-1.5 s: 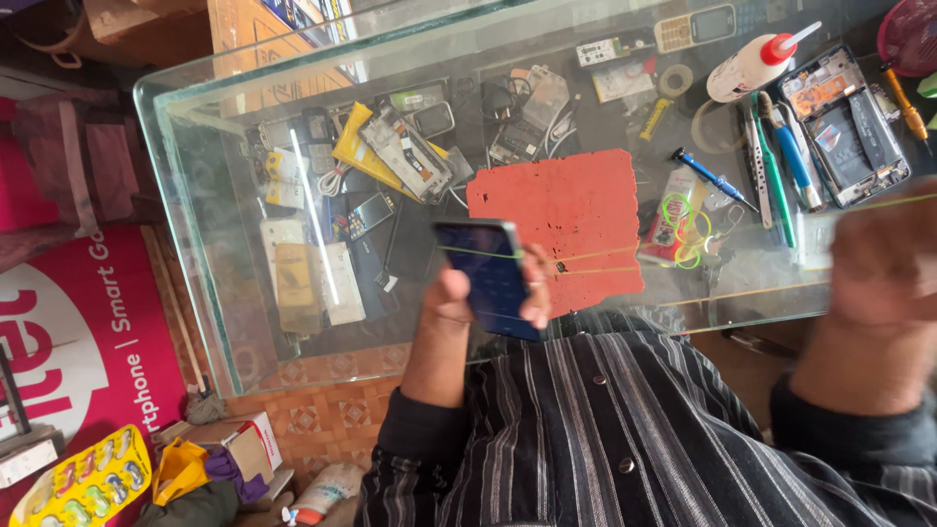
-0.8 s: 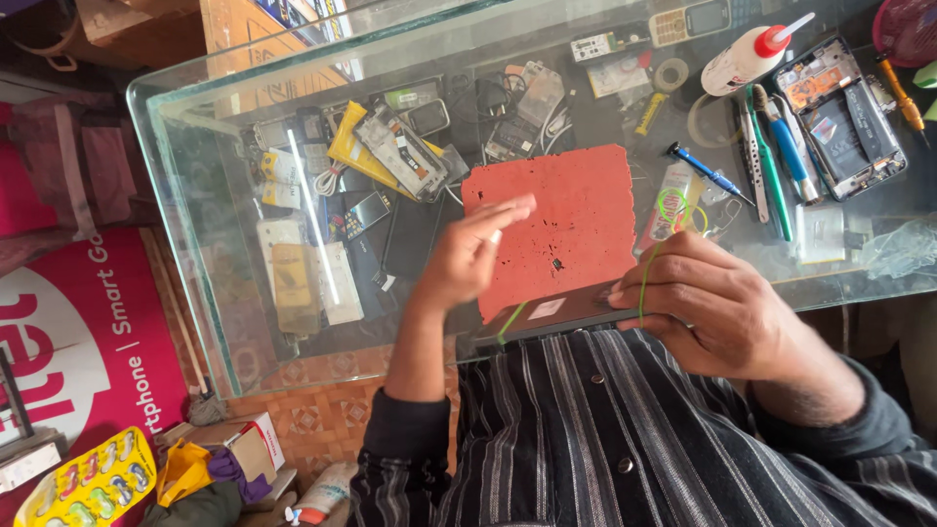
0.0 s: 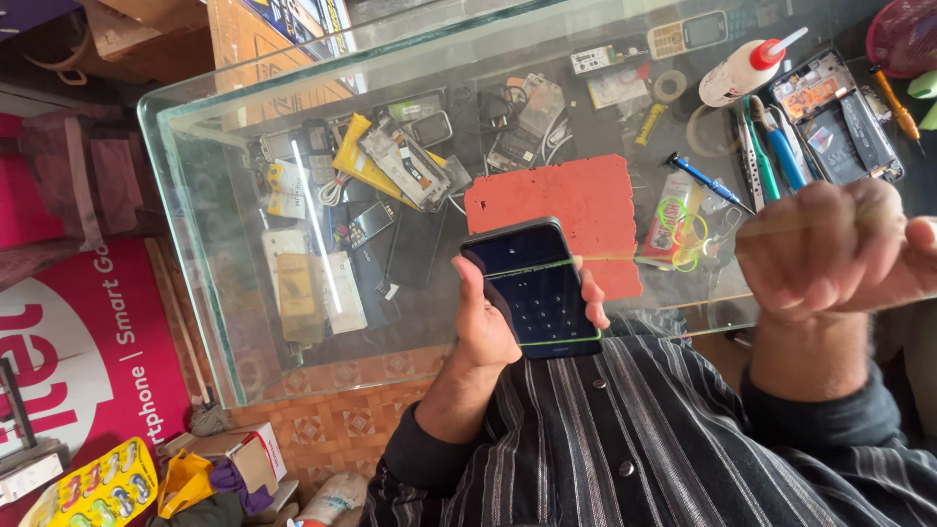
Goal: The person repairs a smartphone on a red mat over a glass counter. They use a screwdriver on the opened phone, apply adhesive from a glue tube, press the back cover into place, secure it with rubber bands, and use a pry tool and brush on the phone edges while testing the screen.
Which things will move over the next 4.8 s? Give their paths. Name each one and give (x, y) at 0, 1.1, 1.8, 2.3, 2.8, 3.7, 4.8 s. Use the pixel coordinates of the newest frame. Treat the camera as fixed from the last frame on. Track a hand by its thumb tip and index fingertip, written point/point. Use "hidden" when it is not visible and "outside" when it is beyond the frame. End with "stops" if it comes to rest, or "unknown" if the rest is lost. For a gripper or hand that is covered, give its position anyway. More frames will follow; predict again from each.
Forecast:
black smartphone: (533, 288) (520, 265) (441, 259) (601, 299) (606, 270) (610, 302) (544, 242)
green rubber band: (558, 341) (515, 316) (458, 304) hidden hidden hidden (526, 303)
green rubber band: (615, 255) (524, 228) (425, 228) hidden hidden hidden (556, 193)
green rubber band: hidden hidden (610, 239) (595, 251) (600, 277) (608, 319) (538, 253)
left hand: (451, 258)/(579, 257) (466, 221)/(557, 236) (368, 241)/(468, 235) (579, 289)/(603, 299) (594, 285)/(592, 302) (586, 314)/(586, 317) (486, 230)/(570, 249)
right hand: (808, 229)/(794, 243) (676, 235)/(676, 230) outside/(889, 249) (590, 339)/(586, 280) (618, 287)/(665, 217) (616, 378)/(580, 276) (583, 271)/(587, 263)

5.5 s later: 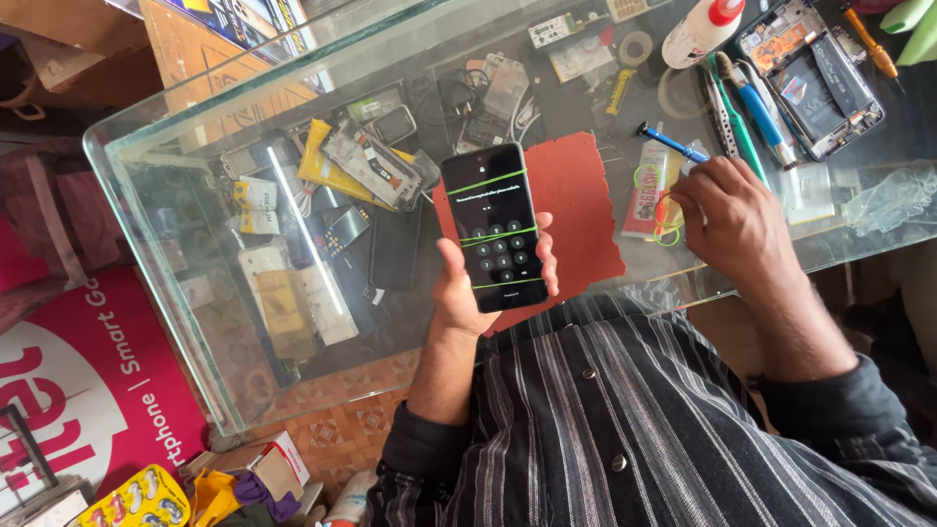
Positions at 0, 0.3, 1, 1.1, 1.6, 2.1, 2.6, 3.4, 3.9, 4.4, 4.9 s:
black smartphone: (495, 228) (505, 234) (570, 243) (539, 249) (547, 276) (545, 258) (496, 241) (460, 275) (580, 305) (559, 271) (529, 244)
green rubber band: (507, 283) (523, 287) (574, 295) (544, 306) (549, 325) (561, 308) (519, 294) (459, 331) (474, 295) (489, 257) (504, 220)
green rubber band: (486, 184) (495, 192) (574, 212) (538, 211) (547, 253) (540, 241) (485, 200) (461, 240) (492, 256) (525, 274) (557, 292)
green rubber band: (498, 237) (510, 244) (568, 259) (540, 262) (552, 292) (558, 276) (500, 250) hidden hidden hidden (548, 255)
green rubber band: hidden hidden hidden hidden (664, 238) (566, 262) (505, 238) hidden hidden hidden (535, 237)
green rubber band: hidden hidden hidden hidden hidden hidden hidden (643, 245) (604, 307) (632, 243) (518, 253)
left hand: (429, 239)/(547, 213) (471, 273)/(552, 222) (552, 293)/(603, 248) (495, 291)/(586, 265) (521, 299)/(564, 257) (537, 272)/(536, 243) (506, 245)/(500, 229) (466, 291)/(487, 255) (559, 326)/(541, 278) (568, 262)/(547, 235) (515, 224)/(496, 198)
right hand: (681, 195)/(678, 192) (722, 180)/(724, 174) (626, 233)/(635, 232) (619, 245)/(623, 244) (646, 278)/(650, 208) (557, 333)/(541, 294) (661, 195)/(655, 183) outside/(879, 185) (599, 302)/(595, 280) (615, 315)/(613, 198) (578, 278)/(574, 249)

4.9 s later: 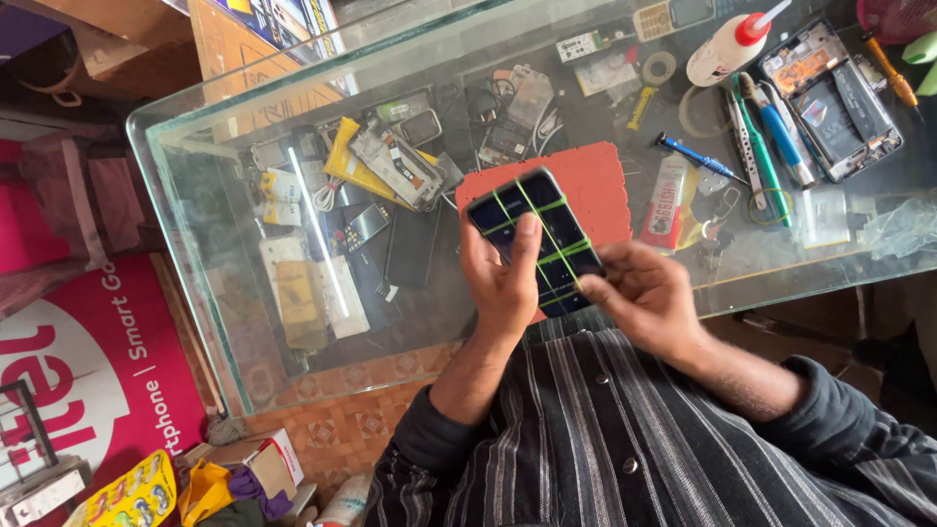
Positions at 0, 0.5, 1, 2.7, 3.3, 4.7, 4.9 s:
black smartphone: (539, 243) (535, 243) (646, 269) outside outside hidden hidden
small blue screwdriver: (703, 160) (703, 160) (703, 160) (703, 160) (703, 160) (702, 179) (718, 210)
red and white glue tube: (665, 203) (665, 203) (665, 203) (665, 203) (665, 203) (684, 196) (688, 174)
green rubber band: (515, 218) (516, 210) (673, 238) hidden hidden hidden hidden
green rubber band: (564, 293) (565, 297) (602, 315) hidden hidden hidden hidden
green rubber band: (556, 256) (544, 255) (633, 278) hidden hidden hidden hidden
green rubber band: (545, 237) (525, 248) (628, 258) hidden hidden hidden hidden
green rubber band: (527, 252) (548, 239) (657, 275) hidden hidden hidden hidden
left hand: (527, 222)/(509, 195) (450, 208)/(490, 177) (589, 260)/(614, 237) (596, 205)/(617, 192) (589, 208)/(616, 191) (682, 178)/(670, 166) (728, 200)/(682, 174)
right hand: (585, 281)/(583, 253) (590, 288)/(578, 234) (632, 296)/(648, 258) outside (911, 149)/outside (760, 175)/(776, 176) (773, 152)/(793, 156)

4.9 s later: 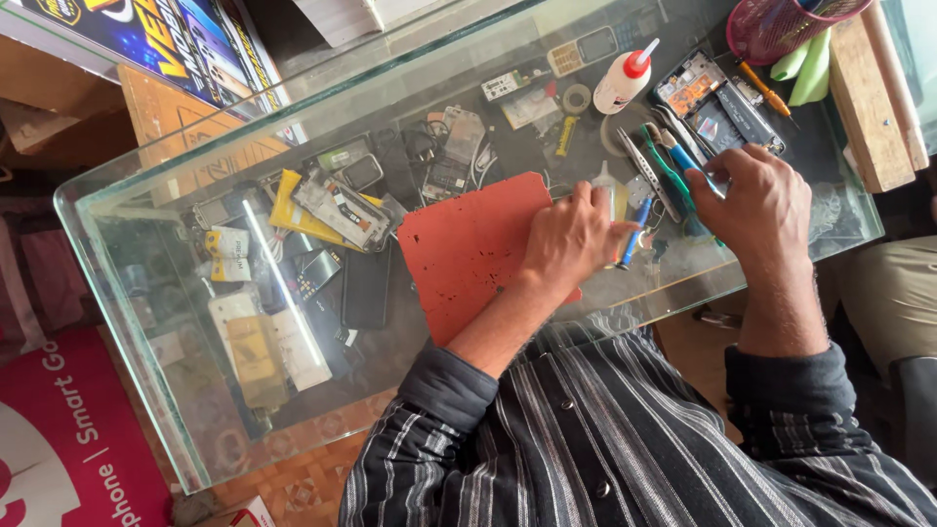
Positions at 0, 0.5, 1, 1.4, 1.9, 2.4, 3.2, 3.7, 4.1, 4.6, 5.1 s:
opened phone frame: (717, 108) (717, 108) (717, 108) (717, 108) (716, 116) (739, 132) (470, 266) stops
straight perforated metal tweezers: (647, 173) (647, 173) (647, 173) (647, 173) (647, 173) (647, 173) (647, 173) (633, 153) (577, 158) (471, 199) (473, 200)
red and white glue tube: (605, 198) (602, 202) (604, 190) (610, 199) (608, 202) (589, 213) stops
green toothbrush: (674, 180) (674, 180) (655, 171) (649, 157) (650, 173) stops
left hand: (648, 221)/(597, 198) (683, 243)/(665, 195) (641, 206)/(634, 203) (634, 197)/(625, 186) (638, 198)/(628, 186) (638, 207)/(611, 175) (468, 232)/(444, 193) (463, 229)/(438, 190) (466, 227)/(445, 188) stops
right hand: (683, 166)/(704, 168) (697, 151)/(706, 139) (634, 174)/(649, 156) (646, 154)/(650, 138) (681, 165)/(763, 83) (698, 195)/(792, 128) (697, 156)/(692, 147) (644, 156)/(656, 153) (590, 160)/(585, 142) (505, 215)/(486, 200) (506, 222)/(487, 203)

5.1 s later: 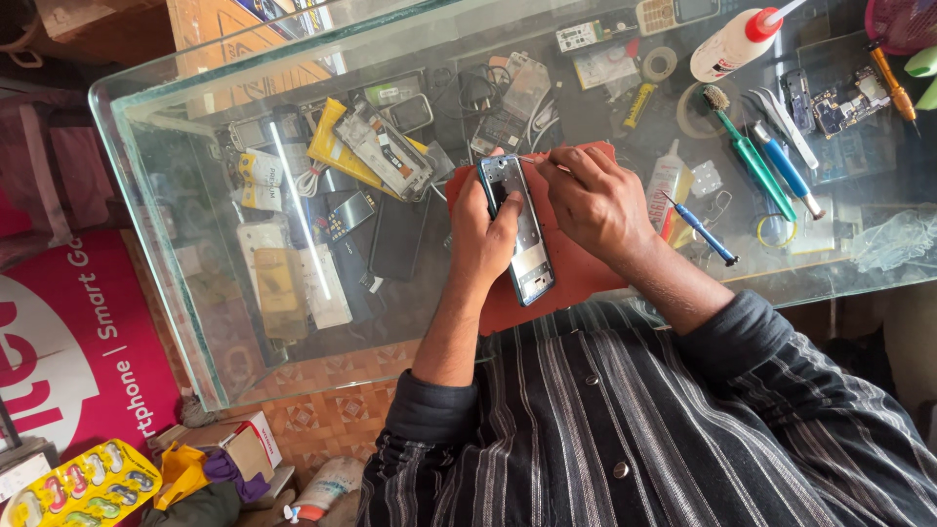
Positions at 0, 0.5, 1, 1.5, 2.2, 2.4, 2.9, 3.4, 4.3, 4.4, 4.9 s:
opened phone frame: (517, 230) (516, 229) (517, 229) (516, 228) (516, 226) (515, 226) (487, 205) (486, 205) (494, 223) (485, 224) (497, 190)
straight perforated metal tweezers: (539, 161) (538, 160) (539, 161) (538, 160) (568, 227) (596, 265) (558, 200) (553, 199) (589, 217) (597, 206) (601, 176)
left hand: (518, 189)/(503, 143) (517, 190)/(500, 143) (516, 192)/(501, 146) (515, 195)/(500, 148) (513, 191)/(500, 147) (512, 189)/(498, 145) (480, 206)/(442, 179) (479, 205)/(437, 176) (492, 225)/(471, 199) (471, 222)/(456, 205) (485, 242)/(465, 230)
right hand: (556, 189)/(541, 165) (559, 187)/(542, 164) (559, 190)/(540, 163) (555, 192)/(538, 163) (579, 255)/(561, 233) (607, 289)/(591, 271) (586, 232)/(560, 200) (587, 231)/(560, 200) (597, 236)/(576, 213) (601, 227)/(589, 195) (607, 207)/(581, 174)

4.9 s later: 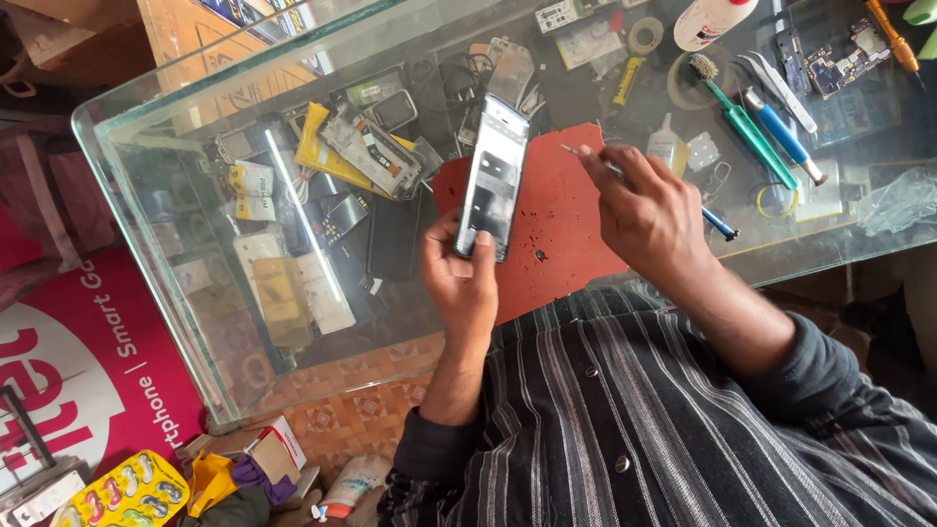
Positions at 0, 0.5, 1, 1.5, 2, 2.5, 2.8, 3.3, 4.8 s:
opened phone frame: (493, 179) (515, 192) (523, 192) (529, 194) (524, 198) (528, 204) (531, 206) (531, 204) (506, 230)
straight perforated metal tweezers: (597, 161) (562, 137) (554, 132) (590, 257) (572, 229) (579, 149) (577, 146) (570, 147) (603, 237)
left hand: (485, 234)/(464, 222) (520, 241)/(502, 255) (532, 240)/(514, 252) (538, 241)/(515, 257) (512, 185)/(490, 185) (533, 177)/(517, 176) (535, 181)/(518, 180) (535, 179)/(519, 180) (508, 227)/(482, 218)
right hand: (611, 188)/(580, 155) (578, 156)/(552, 124) (576, 158)/(556, 134) (614, 271)/(583, 257) (563, 233)/(542, 197) (585, 155)/(560, 127) (592, 165)/(566, 133) (582, 172)/(566, 139) (610, 258)/(588, 228)

